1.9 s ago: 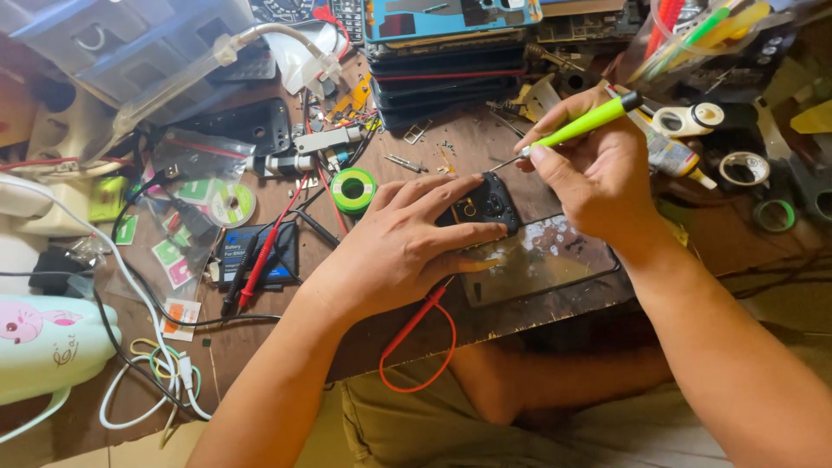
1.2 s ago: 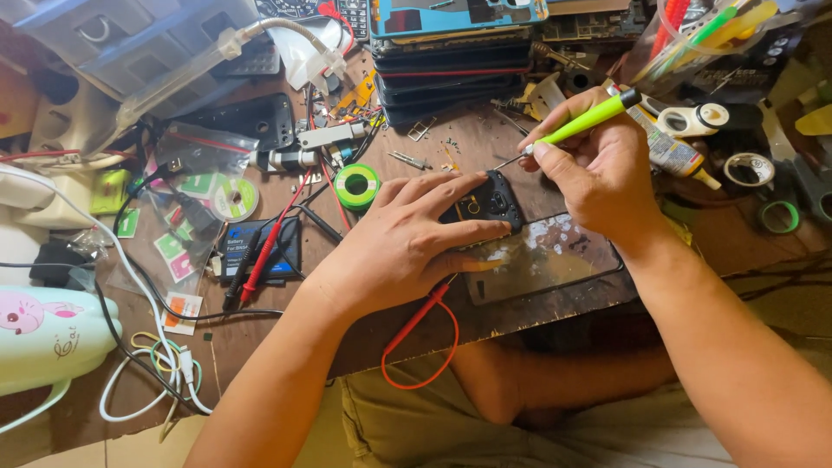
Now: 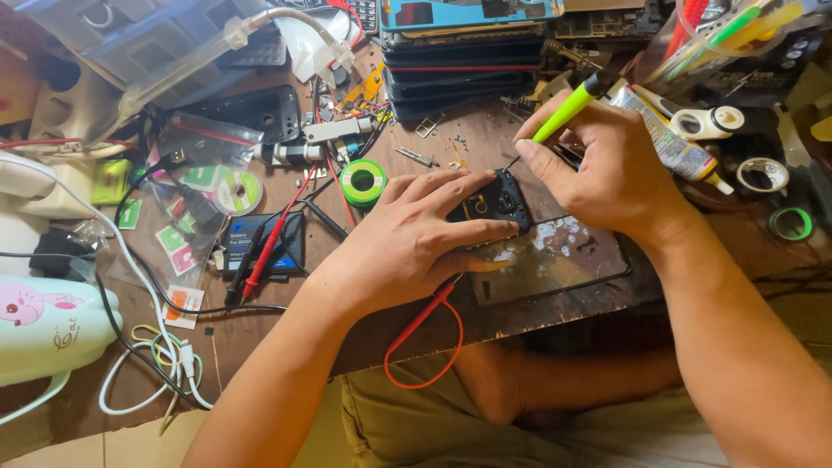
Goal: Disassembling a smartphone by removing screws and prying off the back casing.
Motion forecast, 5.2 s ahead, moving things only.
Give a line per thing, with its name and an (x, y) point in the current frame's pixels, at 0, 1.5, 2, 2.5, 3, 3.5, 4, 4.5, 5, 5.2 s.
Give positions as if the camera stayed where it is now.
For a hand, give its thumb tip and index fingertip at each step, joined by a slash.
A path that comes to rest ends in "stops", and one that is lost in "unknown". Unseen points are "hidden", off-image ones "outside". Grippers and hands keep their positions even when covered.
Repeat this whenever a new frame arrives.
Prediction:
lime green precision screwdriver: (559, 117) (538, 118) (549, 125) (546, 120) (551, 123) (535, 120) (565, 80) (527, 85) (526, 85) (559, 81)
right hand: (528, 149)/(529, 137) (537, 114)/(590, 76) (543, 122)/(588, 87) (552, 118)/(589, 86) (533, 120)/(592, 90) (529, 120)/(582, 88) (543, 91)/(612, 26) (517, 96)/(569, 49) (517, 92)/(568, 48) (554, 88)/(620, 35)

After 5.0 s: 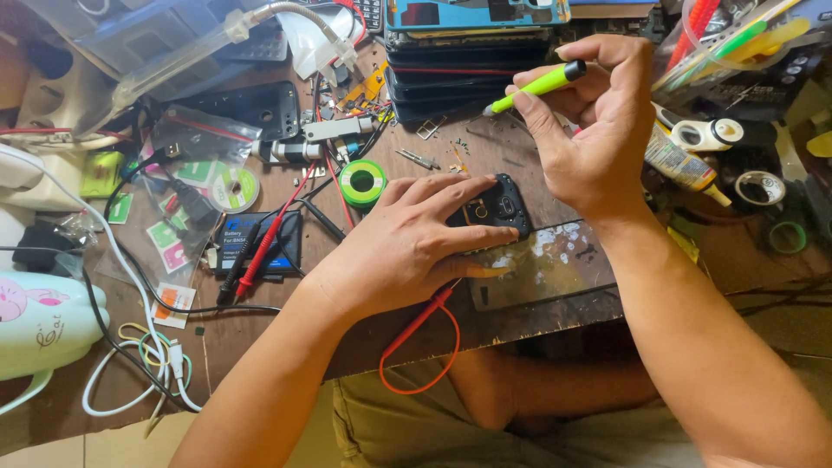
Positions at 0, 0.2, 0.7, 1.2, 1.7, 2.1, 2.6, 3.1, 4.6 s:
lime green precision screwdriver: (530, 90) (564, 86) (605, 158) (595, 162) (610, 157) (607, 159) (594, 157) stops
right hand: (521, 96)/(574, 54) (558, 93)/(626, 43) (604, 158)/(670, 102) (594, 153)/(655, 102) (618, 152)/(685, 102) (611, 155)/(675, 101) (592, 148)/(659, 100) (591, 149)/(657, 101) (595, 153)/(665, 104)

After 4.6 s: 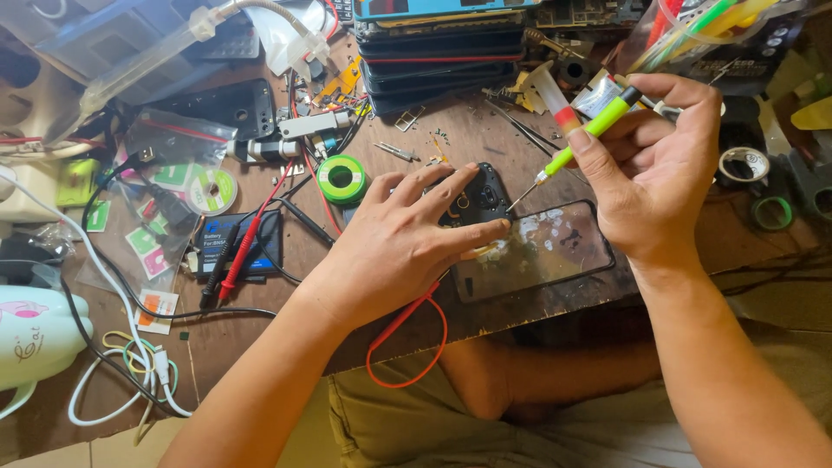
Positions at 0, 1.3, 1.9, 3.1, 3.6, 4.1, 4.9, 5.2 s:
lime green precision screwdriver: (577, 144) (549, 170) (546, 166) (533, 170) (536, 172) (541, 166) (507, 113) (504, 114)
right hand: (573, 139)/(640, 85) (535, 183)/(599, 144) (529, 181)/(593, 143) (526, 194)/(584, 149) (531, 176)/(585, 149) (532, 174)/(590, 115) (513, 108)/(564, 74) (508, 110)/(559, 75)

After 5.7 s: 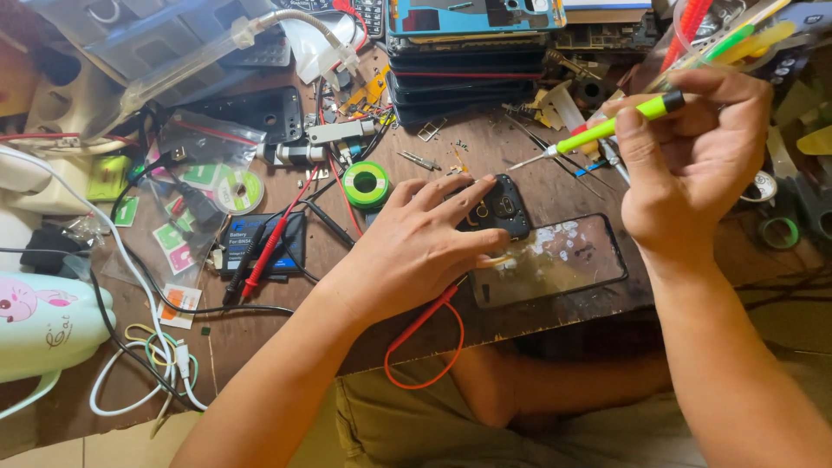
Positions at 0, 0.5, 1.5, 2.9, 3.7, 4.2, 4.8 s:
lime green precision screwdriver: (598, 133) (596, 187) (615, 187) (593, 195) (591, 195) (578, 209) (542, 211)
left hand: (487, 265)/(499, 239) (487, 264)/(483, 246) (481, 261)/(511, 235) (476, 261)/(498, 240) stops
right hand: (623, 119)/(686, 86) (620, 171)/(682, 136) (644, 171)/(705, 140) (616, 179)/(676, 148) (612, 177)/(670, 149) (574, 213)/(609, 174) (531, 223)/(583, 203)

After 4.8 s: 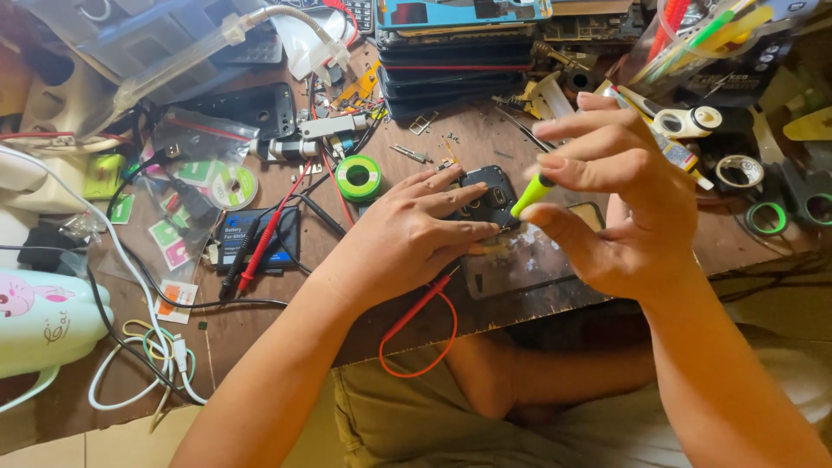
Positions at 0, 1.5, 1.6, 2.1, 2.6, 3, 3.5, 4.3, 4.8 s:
lime green precision screwdriver: (529, 198) (524, 198) (540, 193) (529, 197) (535, 197) (529, 190) (559, 164) (543, 184) (588, 217)
left hand: (466, 250)/(492, 229) (471, 252)/(492, 228) (467, 251)/(492, 228) (471, 252)/(492, 227) (470, 249)/(493, 227) (476, 256)/(494, 229) (470, 262)/(492, 182) (453, 253)/(466, 181) (444, 220)/(455, 177)
right hand: (518, 211)/(568, 189) (517, 212)/(560, 190) (512, 220)/(575, 187) (516, 215)/(570, 190) (514, 222)/(574, 190) (513, 224)/(571, 169) (526, 198)/(510, 137) (517, 221)/(502, 164) (511, 199)/(531, 181)

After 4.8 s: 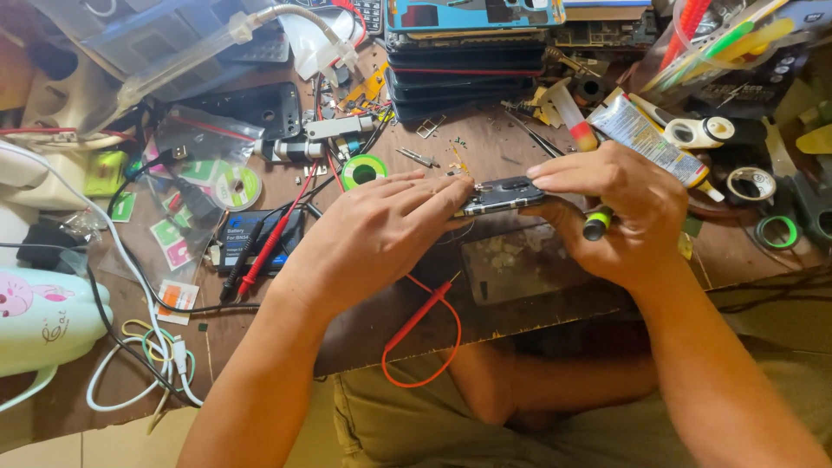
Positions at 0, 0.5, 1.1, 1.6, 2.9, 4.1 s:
lime green precision screwdriver: (599, 221) (596, 257) (602, 285) (592, 283) (596, 241) (602, 223)
left hand: (451, 221)/(464, 178) (454, 217)/(471, 178) (463, 226)/(489, 187) (463, 220)/(487, 182) (456, 217)/(474, 183) (455, 195)/(451, 164)
right hand: (520, 201)/(541, 184) (531, 205)/(555, 208) (535, 235)/(565, 240) (518, 240)/(560, 238) (511, 223)/(567, 192) (526, 206)/(545, 195)

